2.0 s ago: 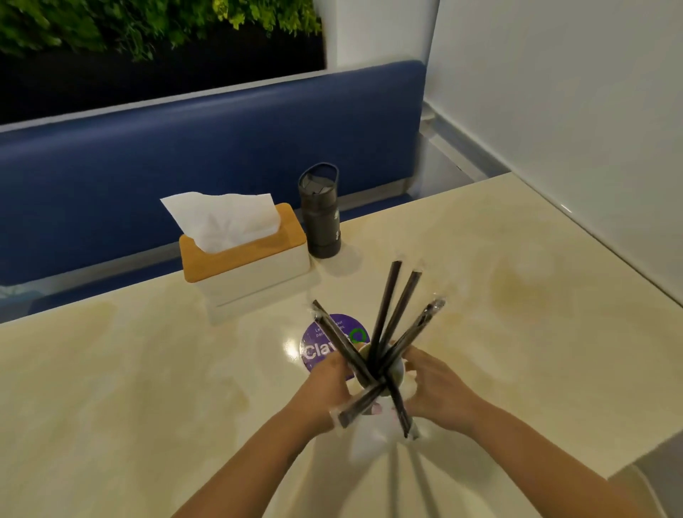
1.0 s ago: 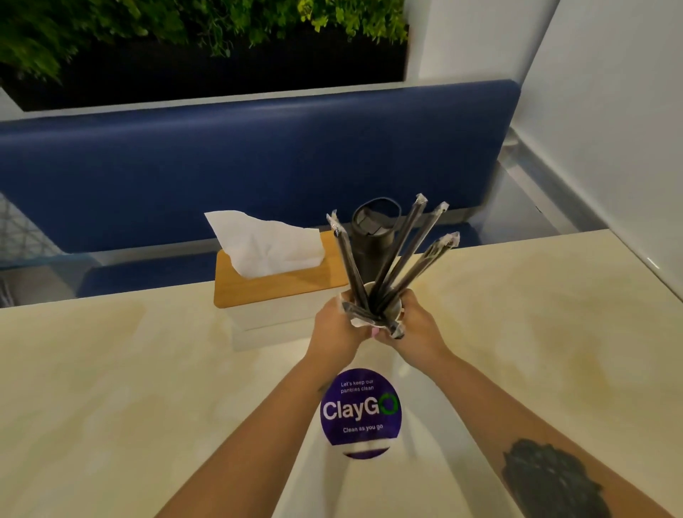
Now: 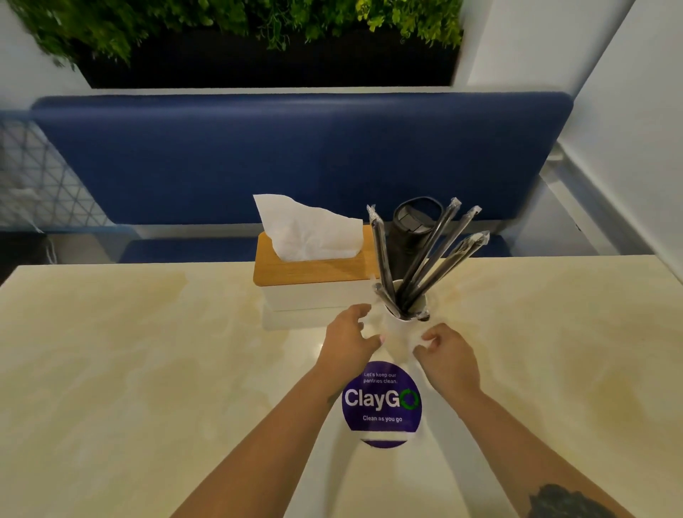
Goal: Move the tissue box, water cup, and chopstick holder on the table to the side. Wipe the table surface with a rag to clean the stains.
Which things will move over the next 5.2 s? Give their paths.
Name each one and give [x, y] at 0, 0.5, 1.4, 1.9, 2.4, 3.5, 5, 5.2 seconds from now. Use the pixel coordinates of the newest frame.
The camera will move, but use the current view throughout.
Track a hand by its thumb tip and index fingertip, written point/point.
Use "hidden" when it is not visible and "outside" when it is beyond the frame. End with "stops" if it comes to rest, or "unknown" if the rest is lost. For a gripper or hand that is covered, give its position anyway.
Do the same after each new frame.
left hand: [384, 333]/[367, 303] [252, 409]/[255, 378] outside outside outside outside [26, 279]/[47, 268] [41, 272]/[68, 268]
right hand: [416, 348]/[423, 336] [285, 407]/[290, 387] outside outside outside outside outside outside

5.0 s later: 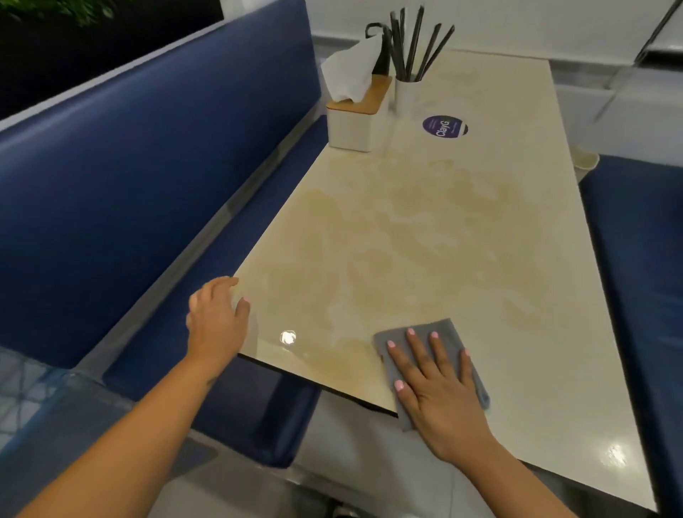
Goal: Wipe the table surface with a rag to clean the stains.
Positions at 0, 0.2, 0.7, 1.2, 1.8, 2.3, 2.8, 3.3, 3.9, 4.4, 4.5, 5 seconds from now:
folded grey rag: [430, 368] [411, 346] [343, 337] [293, 322] [256, 329] [254, 325] [251, 316] [261, 312] [242, 295] [240, 304] [249, 325] [295, 337]
left hand: [242, 297]/[236, 280] [237, 289]/[233, 284] [224, 282]/[231, 270] [222, 283]/[231, 270] [223, 281]/[232, 271] [220, 279]/[231, 271] [220, 277]/[231, 272] [219, 279]/[224, 269] stops
right hand: [399, 379]/[392, 338] [383, 345]/[390, 307] [316, 337]/[336, 300] [268, 321]/[289, 290] [246, 337]/[251, 303] [252, 329]/[246, 301] [245, 324]/[245, 294] [250, 315]/[254, 288] [230, 301]/[237, 272] [225, 312]/[232, 282] [240, 331]/[239, 299] [284, 343]/[287, 306]

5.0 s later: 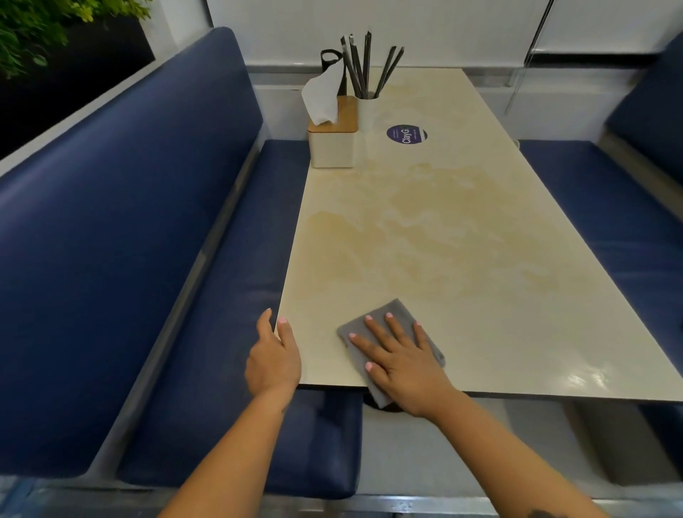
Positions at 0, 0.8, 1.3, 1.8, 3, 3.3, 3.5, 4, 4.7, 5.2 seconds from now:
folded grey rag: [391, 349] [407, 345] [452, 341] [476, 336] [516, 328] [515, 339] [524, 317] [539, 317] [545, 346] [552, 331]
left hand: [280, 318]/[267, 309] [280, 317]/[268, 309] [283, 316]/[270, 310] [322, 315]/[296, 293] [558, 338]/[543, 302] [556, 354]/[546, 313] [565, 326]/[551, 293] [583, 326]/[566, 291] [590, 367]/[575, 329] [598, 350]/[579, 314]
right hand: [370, 360]/[353, 326] [389, 358]/[367, 331] [434, 350]/[412, 322] [455, 342]/[437, 311] [671, 340]/[654, 365] [671, 340]/[653, 364] [671, 340]/[651, 363] [667, 340]/[644, 360] [667, 340]/[637, 357] [668, 340]/[636, 358]

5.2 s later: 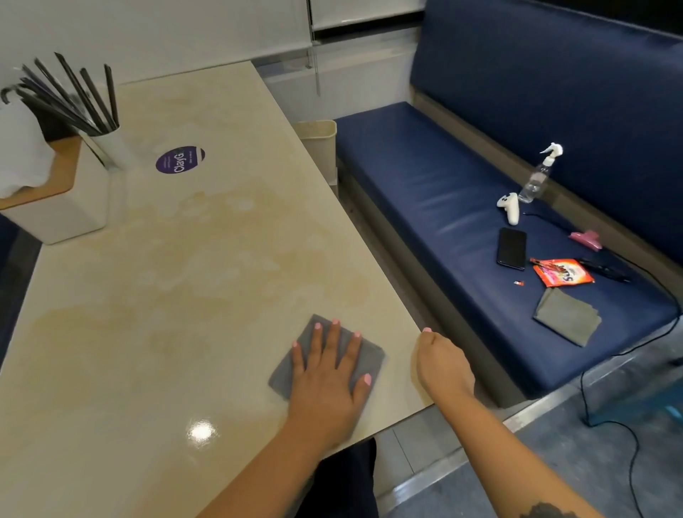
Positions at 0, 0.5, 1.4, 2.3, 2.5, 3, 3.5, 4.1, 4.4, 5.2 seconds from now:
folded grey rag: [327, 367] [332, 329] [305, 285] [291, 289] [307, 281] [272, 281] [238, 295] [188, 331] [202, 315] [174, 366]
left hand: [367, 374]/[355, 331] [369, 326]/[358, 288] [336, 280]/[325, 252] [323, 281]/[309, 255] [338, 275]/[325, 249] [303, 273]/[289, 248] [271, 283]/[254, 259] [225, 310]/[203, 290] [238, 298]/[216, 274] [212, 338]/[183, 315]
right hand: [434, 327]/[422, 349] [435, 327]/[423, 350] [392, 272]/[387, 299] [394, 273]/[389, 302] [394, 272]/[389, 302] [393, 272]/[390, 298] [395, 272]/[394, 297] [394, 273]/[396, 297] [393, 271]/[398, 294] [388, 280]/[405, 300]

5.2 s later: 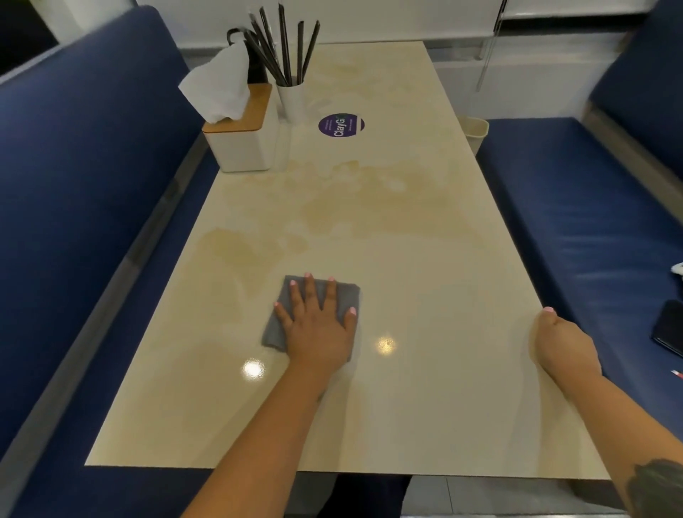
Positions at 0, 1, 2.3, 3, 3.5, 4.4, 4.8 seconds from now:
folded grey rag: [312, 316] [290, 301] [217, 314] [183, 316] [188, 296] [212, 255] [221, 235]
left hand: [348, 304]/[327, 272] [215, 266]/[212, 243] [173, 296]/[195, 311] [144, 295]/[189, 305] [165, 280]/[192, 293] [176, 251]/[204, 269] [181, 254]/[194, 264]
right hand: [547, 314]/[553, 343] [530, 303]/[548, 291] [188, 319]/[193, 286] [143, 319]/[164, 285] [149, 299]/[162, 271] [183, 258]/[189, 236] [193, 236]/[198, 214]

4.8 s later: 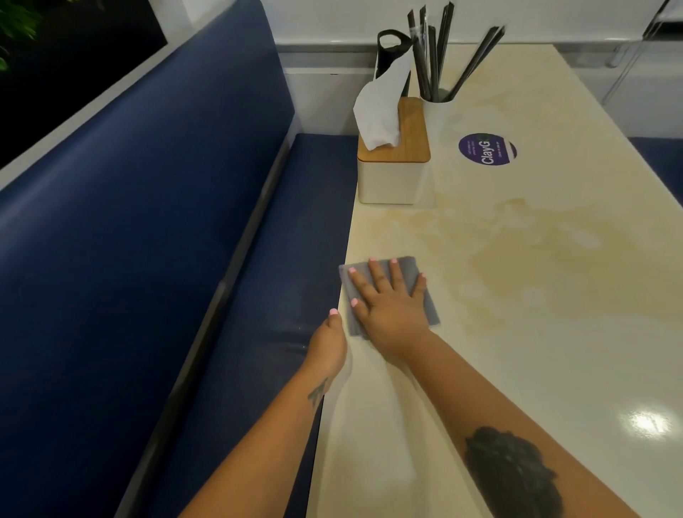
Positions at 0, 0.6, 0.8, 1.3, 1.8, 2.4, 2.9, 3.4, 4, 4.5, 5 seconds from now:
folded grey rag: [387, 296] [412, 305] [400, 291] [435, 323] [486, 339] [521, 319] [540, 315] [554, 336] [650, 363] [633, 336] [628, 311]
left hand: [332, 311]/[334, 316] [334, 308]/[348, 318] [332, 307]/[340, 314] [332, 306]/[351, 329] [330, 305]/[346, 338] [333, 306]/[332, 320] [328, 304]/[327, 325] [327, 306]/[325, 330] [330, 306]/[318, 326] [329, 306]/[325, 331] [350, 307]/[337, 302]
right hand: [355, 294]/[353, 263] [384, 309]/[376, 274] [366, 288]/[366, 257] [399, 328]/[395, 289] [452, 341]/[447, 299] [487, 308]/[492, 275] [501, 306]/[504, 272] [518, 336]/[504, 297] [618, 359]/[597, 314] [598, 331]/[585, 293] [589, 306]/[582, 272]

